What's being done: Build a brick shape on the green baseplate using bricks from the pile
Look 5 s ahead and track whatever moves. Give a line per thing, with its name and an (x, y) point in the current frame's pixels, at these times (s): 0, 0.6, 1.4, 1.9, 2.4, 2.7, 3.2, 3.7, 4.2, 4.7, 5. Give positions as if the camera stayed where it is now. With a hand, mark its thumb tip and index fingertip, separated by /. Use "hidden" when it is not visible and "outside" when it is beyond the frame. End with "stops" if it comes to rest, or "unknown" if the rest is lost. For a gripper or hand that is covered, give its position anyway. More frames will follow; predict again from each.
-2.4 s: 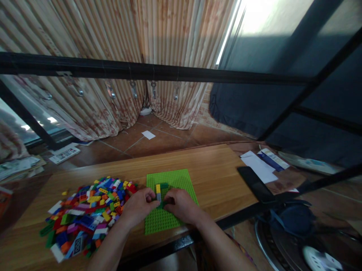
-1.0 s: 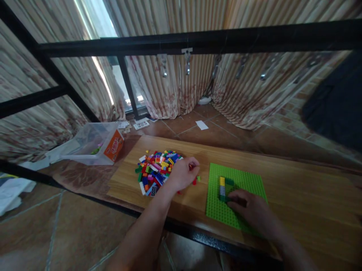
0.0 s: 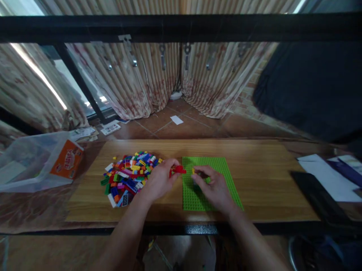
long red brick: (180, 171) (192, 169) (191, 170) (195, 167) (198, 169) (200, 169) (191, 171) (190, 170) (195, 169) stops
left hand: (177, 172)/(180, 170) (193, 173)/(195, 170) (188, 166)/(189, 169) (190, 168)/(188, 171) (190, 164)/(188, 173) (192, 165)/(188, 174) (190, 164)/(186, 177) (183, 162)/(179, 175) (171, 168)/(170, 170) (183, 165)/(181, 169) (193, 167)/(189, 176)
right hand: (194, 176)/(192, 171) (190, 174)/(188, 172) (189, 173)/(186, 171) (191, 169)/(190, 170) (191, 170)/(191, 169) (192, 170)/(190, 168) (191, 171)/(187, 170) (190, 172)/(186, 168) (194, 171)/(191, 169) stops

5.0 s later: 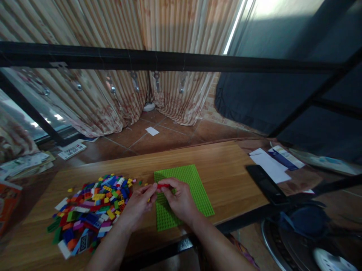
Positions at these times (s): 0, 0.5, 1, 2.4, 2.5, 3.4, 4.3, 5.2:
long red brick: (163, 186) (169, 179) (176, 180) (147, 211) stops
narrow yellow brick: (149, 200) (151, 199) (152, 198) (145, 190) (149, 191) (154, 192) (162, 185) (184, 173)
small yellow brick: hidden hidden hidden hidden hidden (151, 193) (146, 185) (147, 186)
left hand: (160, 184)/(160, 193) (158, 183)/(162, 190) (154, 184)/(159, 186) (146, 184)/(148, 182) (150, 185)/(151, 183) (153, 184)/(152, 189) (145, 189)/(146, 188) (144, 188)/(144, 192)
right hand: (162, 188)/(155, 186) (173, 181)/(170, 180) (179, 180)/(177, 182) (153, 192)/(151, 186) (154, 191)/(152, 185) (154, 193)/(150, 193) (163, 187)/(159, 186) (183, 175)/(182, 173)

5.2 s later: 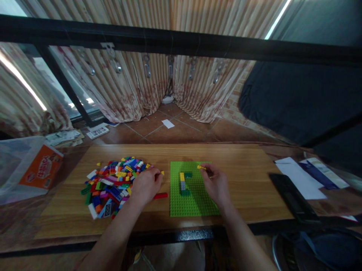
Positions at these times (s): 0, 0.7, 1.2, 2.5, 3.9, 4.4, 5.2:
narrow yellow brick: (201, 167) (189, 171) (178, 177) (190, 176) (187, 176) (187, 177) (190, 176)
left hand: (161, 174)/(160, 177) (170, 172)/(170, 172) (177, 175)/(176, 175) (181, 184)/(182, 178) stops
right hand: (201, 168)/(199, 167) (190, 173)/(186, 171) (177, 179)/(173, 178) (193, 176)/(191, 177) (190, 176)/(188, 177) (190, 176)/(187, 178) (193, 176)/(191, 177)

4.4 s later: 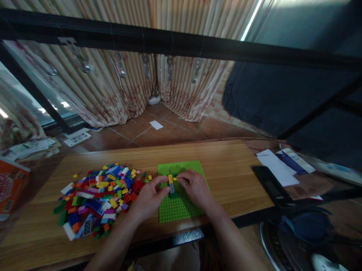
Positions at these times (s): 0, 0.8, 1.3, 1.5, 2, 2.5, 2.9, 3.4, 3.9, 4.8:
narrow yellow brick: (175, 179) (179, 178) (178, 180) (177, 180) (178, 178) (180, 174) (152, 193) (144, 201) (144, 203) (143, 205)
left hand: (168, 188)/(170, 181) (168, 189)/(170, 182) (169, 190)/(171, 183) (169, 190)/(171, 182) (168, 190)/(171, 183) (164, 186)/(167, 179) (128, 172)/(132, 166) (110, 168)/(112, 163) (75, 190)/(84, 188) (77, 188)/(79, 195)
right hand: (178, 178)/(176, 180) (181, 177)/(180, 179) (182, 179)/(180, 181) (180, 180)/(179, 182) (182, 178)/(181, 180) (183, 174)/(183, 176) (158, 191)/(156, 193) (147, 198)/(144, 201) (130, 210)/(128, 209) (117, 219)/(116, 217)

